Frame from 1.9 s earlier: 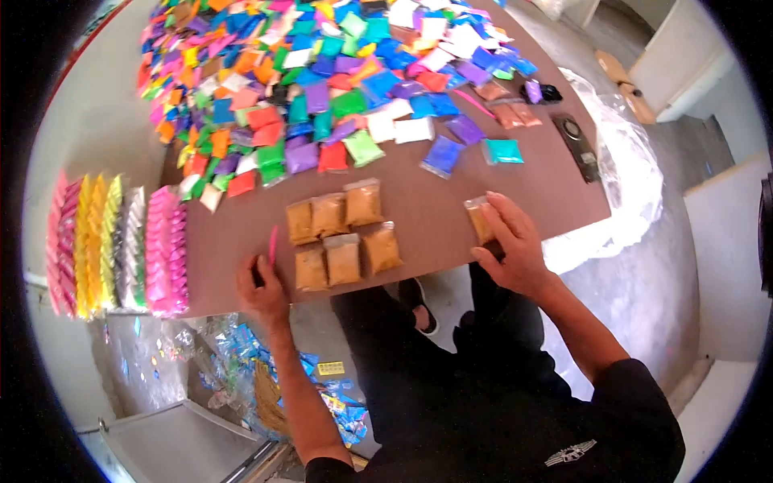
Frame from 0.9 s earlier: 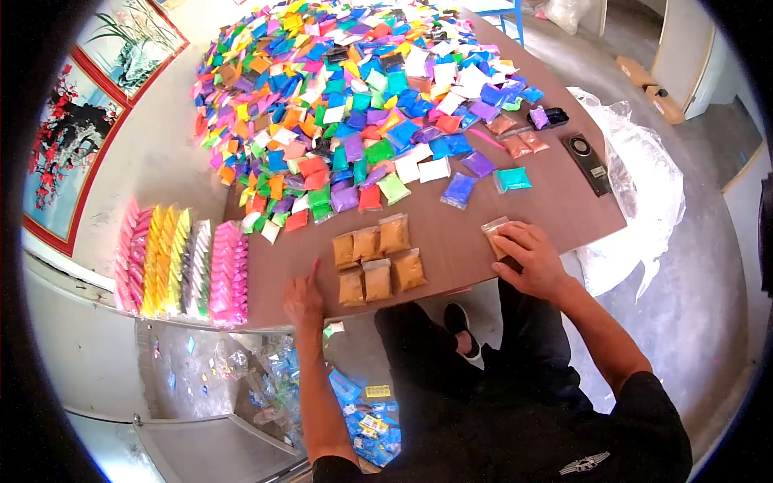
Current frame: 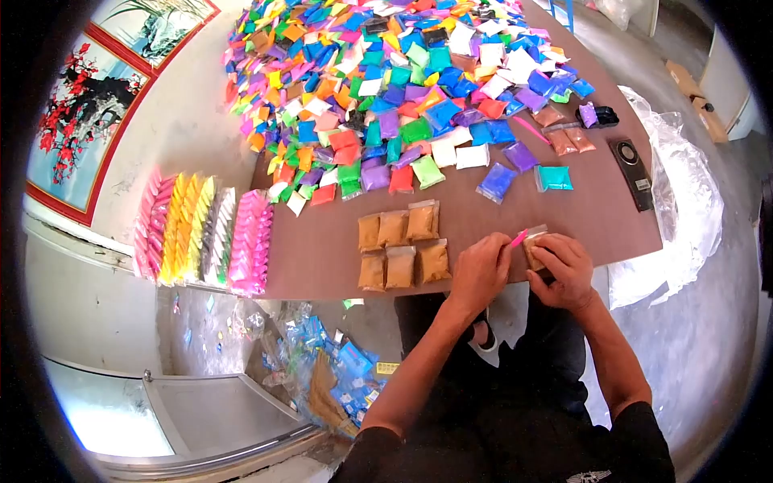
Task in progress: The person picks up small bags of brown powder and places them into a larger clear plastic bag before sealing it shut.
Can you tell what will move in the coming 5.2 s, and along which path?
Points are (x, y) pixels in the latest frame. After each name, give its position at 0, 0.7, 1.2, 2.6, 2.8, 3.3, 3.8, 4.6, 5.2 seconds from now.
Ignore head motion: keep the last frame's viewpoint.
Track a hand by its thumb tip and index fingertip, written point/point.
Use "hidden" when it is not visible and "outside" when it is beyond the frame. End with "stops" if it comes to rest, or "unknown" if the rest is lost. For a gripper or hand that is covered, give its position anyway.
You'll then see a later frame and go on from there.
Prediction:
pink plastic tool: (516, 242) (525, 230) (537, 230) (547, 234) (545, 229) (536, 235) (531, 233) (529, 228) (520, 227)
left hand: (508, 247)/(506, 239) (517, 231)/(510, 232) (531, 228)/(523, 229) (543, 239)/(534, 241) (538, 228)/(527, 229) (528, 236)/(518, 238) (527, 239)/(518, 242) (525, 234)/(516, 239) (517, 237)/(510, 242)
right hand: (531, 271)/(535, 249) (532, 267)/(539, 249) (538, 261)/(540, 249) (545, 257)/(546, 250) (545, 257)/(547, 251) (544, 252)/(548, 247) (549, 256)/(548, 243) (547, 261)/(557, 243) (555, 249)/(557, 238)

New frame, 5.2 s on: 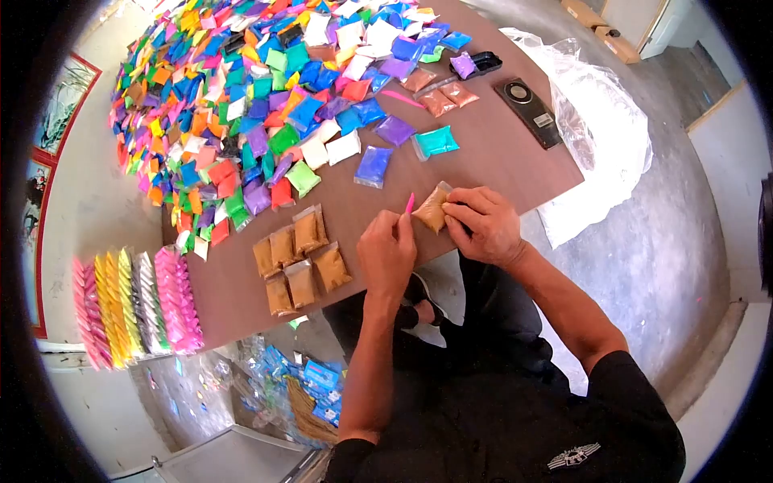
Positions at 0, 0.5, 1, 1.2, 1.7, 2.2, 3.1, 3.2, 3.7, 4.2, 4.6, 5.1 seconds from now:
small bag of brown powder: (435, 208) (434, 205) (433, 203) (432, 203) (431, 206) (431, 208) (432, 227) stops
pink plastic tool: (409, 205) (416, 210) (415, 209) (404, 204) (422, 206) (411, 190) (390, 204) (391, 204) (425, 223) (432, 210) (409, 196) (407, 207)
left hand: (406, 218)/(401, 225) (408, 218)/(401, 226) (408, 218)/(401, 225) (402, 215)/(397, 224) (411, 212)/(403, 220) (405, 196)/(395, 202) (385, 217)/(383, 222) (384, 218)/(384, 222) (418, 230)/(413, 231) (422, 217)/(413, 223) (401, 205)/(392, 215) (401, 216)/(393, 224)

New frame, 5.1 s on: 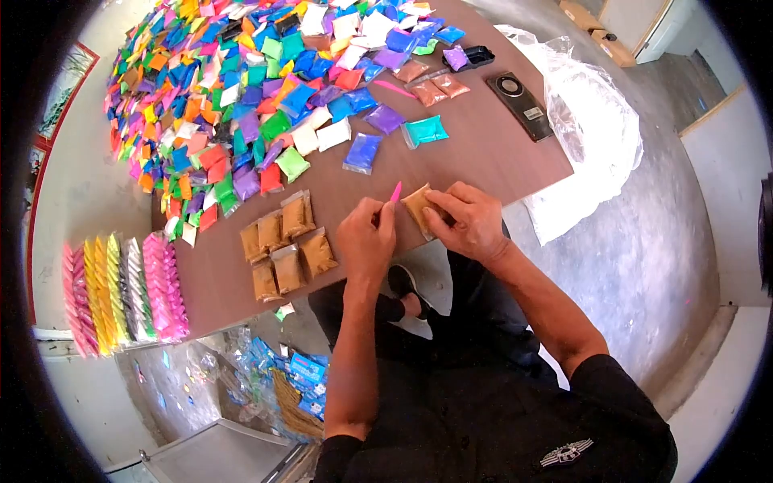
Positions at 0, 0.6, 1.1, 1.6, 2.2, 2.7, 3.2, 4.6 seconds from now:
small bag of brown powder: (420, 210) (418, 212) (412, 208) (417, 206) (413, 201) (414, 198) (413, 201) (316, 251)
pink plastic tool: (395, 193) (398, 195) (410, 211) (412, 213) (418, 211) (425, 200) (300, 217) (211, 265)
left hand: (389, 202)/(381, 210) (392, 205)/(385, 214) (404, 222)/(396, 229) (407, 220)/(400, 230) (415, 221)/(406, 232) (420, 205)/(411, 214) (297, 236)/(297, 244) (214, 276)/(217, 279)
right hand: (429, 210)/(431, 197) (432, 209)/(435, 196) (429, 210)/(431, 193) (427, 208)/(436, 193) (432, 205)/(437, 193) (432, 205)/(438, 195) (432, 206)/(436, 196) (329, 275)/(320, 260)

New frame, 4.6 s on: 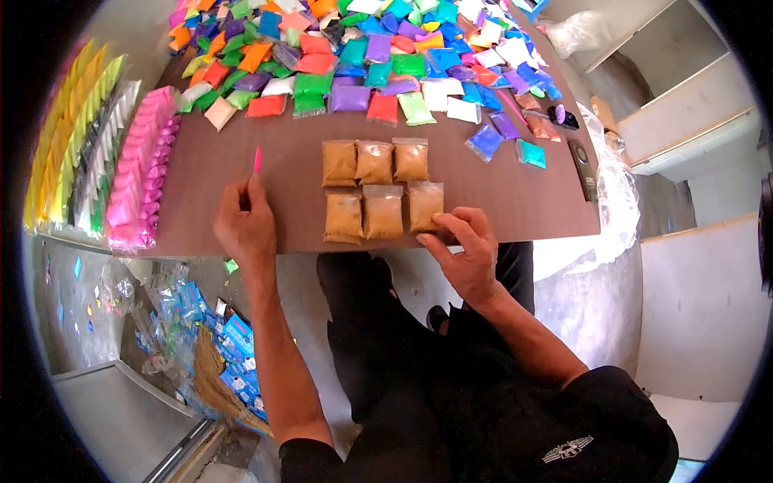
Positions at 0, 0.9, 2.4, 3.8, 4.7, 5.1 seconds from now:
pink plastic tool: (257, 162) (243, 177) (231, 178) (283, 191) stops
large clear plastic bag: hidden hidden hidden (588, 245) (572, 254) (565, 268)
left hand: (254, 177)/(252, 184) (257, 180)/(244, 182) (266, 178)/(246, 175) (543, 256)/(533, 223) (564, 304)/(572, 292) (525, 294)/(523, 270)
right hand: (427, 237)/(438, 217) (615, 234)/(617, 230) (640, 203)/(647, 203) (629, 223)/(628, 221) (573, 270)/(556, 256) (582, 265)/(568, 263)

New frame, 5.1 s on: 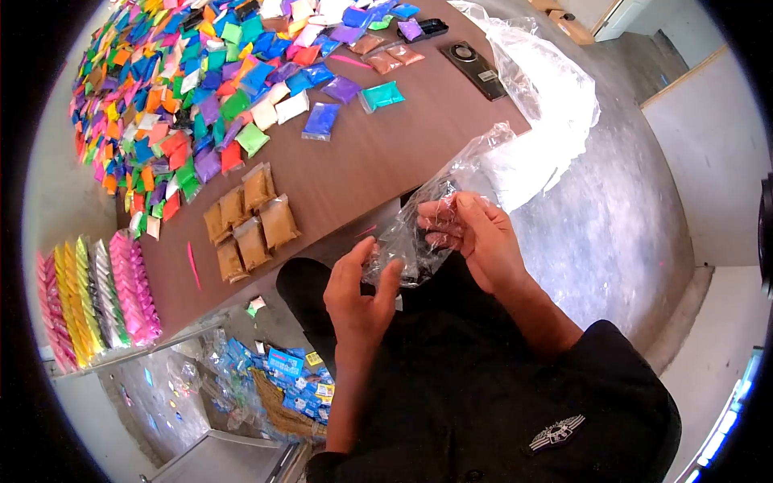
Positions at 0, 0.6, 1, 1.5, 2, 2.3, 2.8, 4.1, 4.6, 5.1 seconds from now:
large clear plastic bag: (435, 211) (423, 216) (435, 224) (441, 179) (449, 198) (448, 205) (455, 207) (455, 206) (446, 172) (398, 226)
left hand: (392, 263)/(368, 241) (355, 257)/(349, 242) (364, 260)/(363, 263) (396, 289)/(377, 267) (407, 284)/(405, 276) (402, 292)/(400, 282) (403, 296)/(398, 288) (412, 298)/(407, 298) (412, 299)/(387, 274) (358, 261)/(349, 249)
right hand: (463, 195)/(439, 203) (477, 194)/(457, 193) (476, 199)/(462, 204) (477, 185)/(454, 173) (483, 195)/(461, 180) (499, 190)/(458, 183) (523, 150)/(488, 116) (505, 143)/(477, 110) (464, 133)/(461, 69) (400, 271)/(378, 196)

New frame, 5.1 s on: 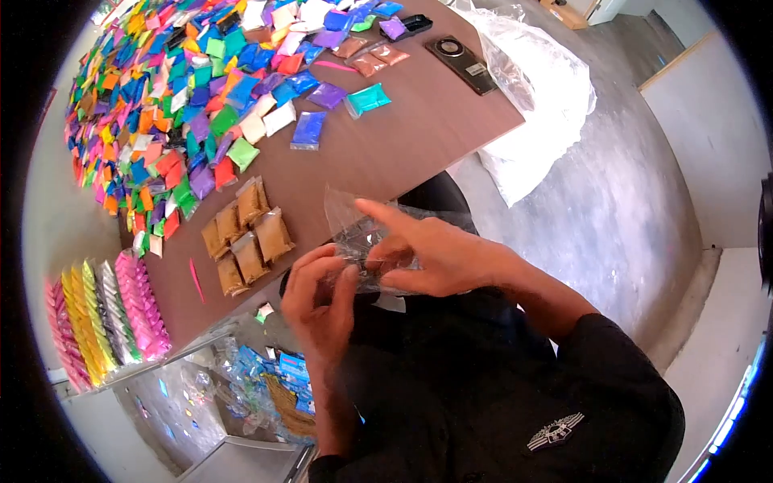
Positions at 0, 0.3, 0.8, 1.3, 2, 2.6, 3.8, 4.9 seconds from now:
large clear plastic bag: (386, 235) (408, 238) (435, 251) (447, 236) (462, 231) (464, 231) (485, 242) (416, 186)
small blue packet: (308, 130) (308, 130) (308, 130) (308, 130) (308, 130) (308, 130) (308, 130) (340, 99)
left hand: (350, 272)/(340, 261) (345, 278)/(336, 278) (392, 295)/(382, 298) (451, 268)/(431, 244) (484, 234)/(478, 234) (487, 232)/(480, 233) (510, 262)/(502, 247) (340, 115)/(332, 98)
right hand: (391, 281)/(364, 206) (503, 204)/(505, 176) (519, 235)/(505, 238) (509, 239)/(506, 231) (523, 236)/(519, 237) (520, 237)/(515, 244) (552, 223)/(540, 228) (485, 108)/(470, 122)

